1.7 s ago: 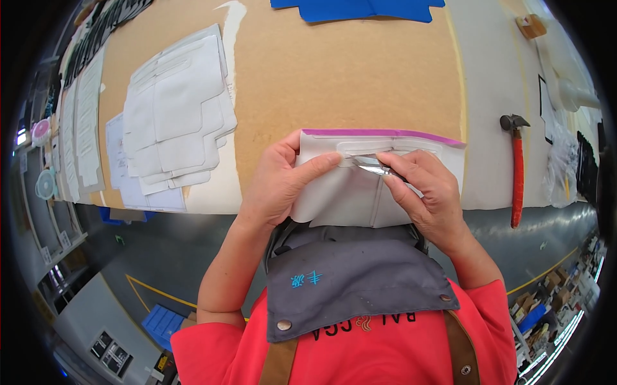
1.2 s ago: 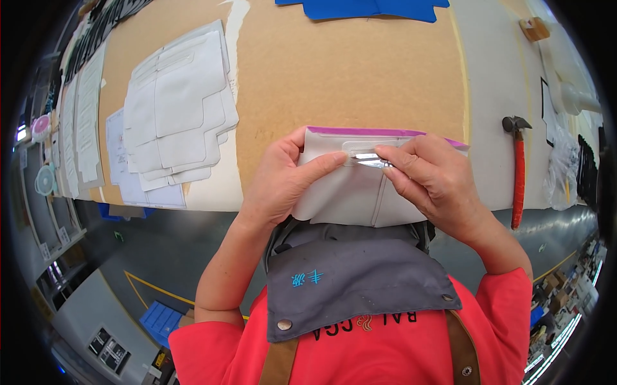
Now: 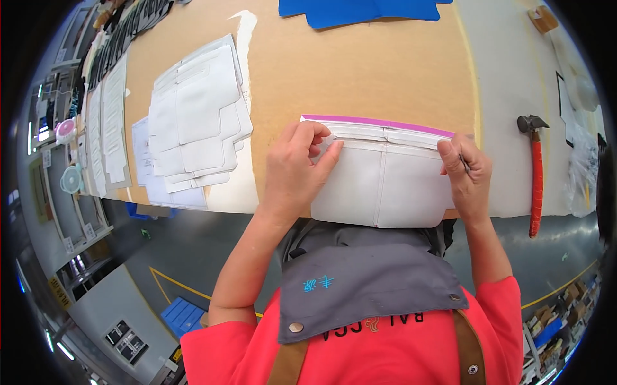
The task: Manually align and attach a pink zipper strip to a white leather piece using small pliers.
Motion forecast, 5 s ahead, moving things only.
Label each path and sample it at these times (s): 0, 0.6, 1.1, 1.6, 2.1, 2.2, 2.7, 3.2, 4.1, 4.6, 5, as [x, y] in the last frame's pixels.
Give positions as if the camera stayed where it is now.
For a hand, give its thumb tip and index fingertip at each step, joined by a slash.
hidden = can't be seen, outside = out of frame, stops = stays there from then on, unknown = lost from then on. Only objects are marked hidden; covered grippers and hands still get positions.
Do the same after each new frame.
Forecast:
white leather piece with pink edge: [382, 173] [380, 173] [379, 174] [379, 174] [379, 174] [378, 174] [379, 174] [380, 170] [379, 171] [367, 164] [368, 165]
small metal thread snips: [464, 162] [451, 168] [443, 173] [443, 173] [443, 174] [442, 175] [444, 173] [471, 78] [459, 65] stops
left hand: [338, 145]/[325, 138] [325, 139]/[324, 139] [321, 140]/[319, 141] [321, 137]/[317, 139] [320, 139]/[317, 141] [319, 139]/[317, 142] [319, 132]/[306, 129] [323, 130]/[307, 120] [403, 136]/[394, 123] [393, 116]/[387, 123] [394, 116]/[384, 124]
right hand: [436, 143]/[451, 169] [422, 151]/[439, 168] [417, 153]/[434, 167] [416, 153]/[435, 168] [417, 154]/[435, 168] [417, 153]/[435, 169] [418, 154]/[436, 167] [463, 84]/[470, 82] [424, 114]/[424, 112] [407, 136]/[412, 130] [405, 134]/[413, 127]

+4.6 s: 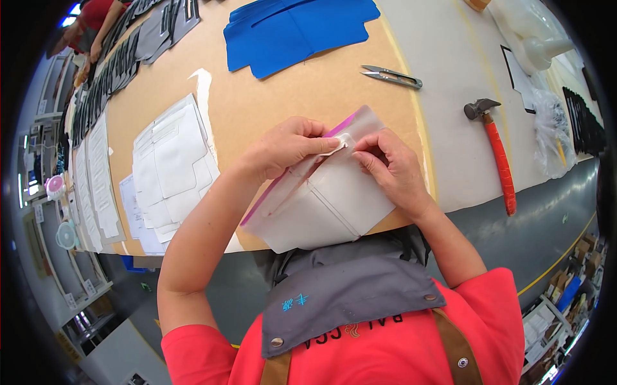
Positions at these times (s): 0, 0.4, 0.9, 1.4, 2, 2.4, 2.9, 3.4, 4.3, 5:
white leather piece with pink edge: [326, 191] [326, 192] [327, 192] [331, 192] [346, 189] [347, 189] [347, 188] [347, 187] [338, 189] [331, 191]
left hand: [340, 142]/[337, 150] [340, 143]/[334, 152] [343, 144]/[338, 157] [353, 149]/[346, 156] [355, 194]/[356, 177] [356, 197]/[359, 179] [356, 197]/[359, 179] [355, 196]/[358, 179] [289, 177]/[246, 141] [304, 177]/[295, 141]
right hand: [357, 157]/[361, 150] [354, 156]/[360, 148] [351, 154]/[357, 146] [366, 150]/[372, 145] [375, 141]/[382, 140] [377, 141]/[384, 142] [377, 141]/[384, 140] [379, 135]/[387, 130] [333, 156]/[335, 142] [328, 154]/[330, 143]

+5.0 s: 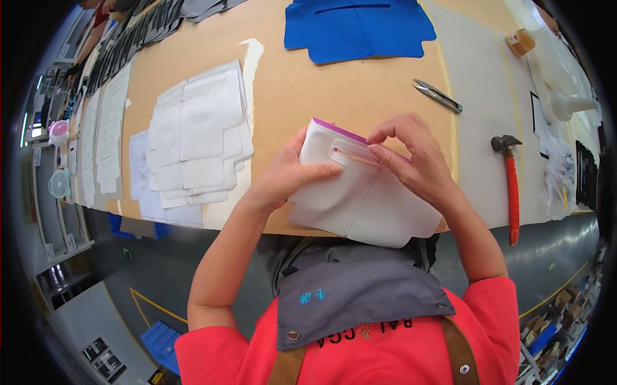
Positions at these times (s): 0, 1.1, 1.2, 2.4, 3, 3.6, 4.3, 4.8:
left hand: [344, 167]/[336, 132] [326, 145]/[320, 143] [326, 145]/[320, 144] [328, 144]/[315, 140] [318, 148]/[311, 142] [321, 167]/[334, 144] [322, 174]/[341, 152] [329, 179]/[347, 154]
right hand: [371, 151]/[374, 142] [353, 155]/[344, 146] [353, 156]/[344, 146] [355, 165]/[341, 147] [354, 164]/[340, 146] [367, 161]/[351, 146] [374, 166]/[369, 155] [379, 169]/[362, 157]

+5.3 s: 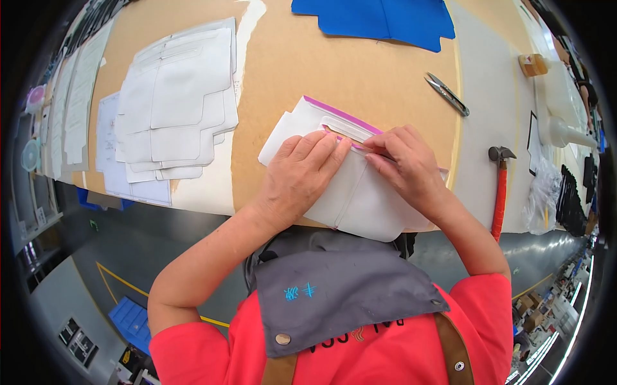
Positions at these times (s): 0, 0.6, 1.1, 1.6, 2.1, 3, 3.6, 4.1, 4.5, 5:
white leather piece with pink edge: [355, 179] [354, 181] [355, 184] [360, 185] [358, 186] [355, 189] [342, 180] stops
left hand: [326, 167]/[346, 140] [324, 171]/[349, 148] [336, 182]/[356, 156] [337, 186]/[360, 162] [336, 186]/[362, 161] [330, 187]/[362, 165] [325, 182]/[351, 154] [326, 185]/[354, 159] [327, 185]/[357, 158] [340, 191]/[368, 163]
right hand: [374, 157]/[370, 145] [381, 168]/[369, 153] [380, 170]/[374, 155] [384, 179]/[373, 163] [387, 179]/[377, 162] [389, 185]/[379, 166] [376, 173]/[367, 158] [379, 177]/[369, 163] [386, 176]/[378, 164] [389, 186]/[377, 168]

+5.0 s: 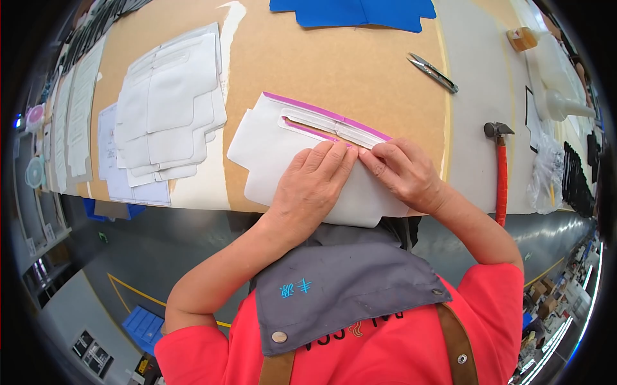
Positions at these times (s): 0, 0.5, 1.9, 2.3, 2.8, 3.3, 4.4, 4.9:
white leather piece with pink edge: [330, 166] [326, 165] [323, 163] [321, 163] [321, 163] [321, 163] [323, 162] [325, 132]
left hand: [331, 178]/[356, 147] [333, 180]/[358, 151] [342, 188]/[368, 158] [341, 189]/[366, 158] [340, 190]/[369, 162] [339, 190]/[371, 163] [338, 191]/[367, 163] [311, 166]/[348, 159]
right hand: [382, 170]/[366, 152] [388, 170]/[375, 153] [389, 171]/[386, 160] [392, 177]/[385, 163] [393, 197]/[383, 167] [394, 200]/[384, 168] [395, 193]/[381, 168] [403, 142]/[397, 129]

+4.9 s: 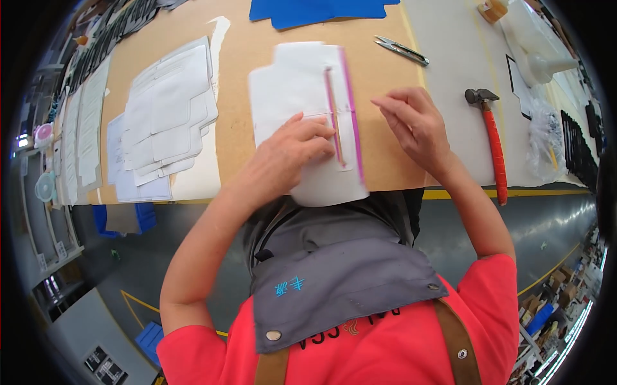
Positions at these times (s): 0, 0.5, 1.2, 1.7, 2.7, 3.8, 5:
white leather piece with pink edge: [308, 117] [317, 96] [333, 97] [332, 103] [326, 104] [321, 105] [317, 104]
left hand: [299, 151]/[332, 141] [266, 99]/[289, 80] [273, 129]/[269, 121] [274, 131]/[271, 123] [271, 152]/[280, 136] [268, 165]/[283, 139] [286, 173]/[293, 138]
right hand: [384, 119]/[375, 106] [351, 117]/[352, 114] [313, 137]/[317, 130] [306, 142]/[312, 137] [310, 152]/[293, 135] [320, 152]/[299, 137] [329, 147]/[331, 139]

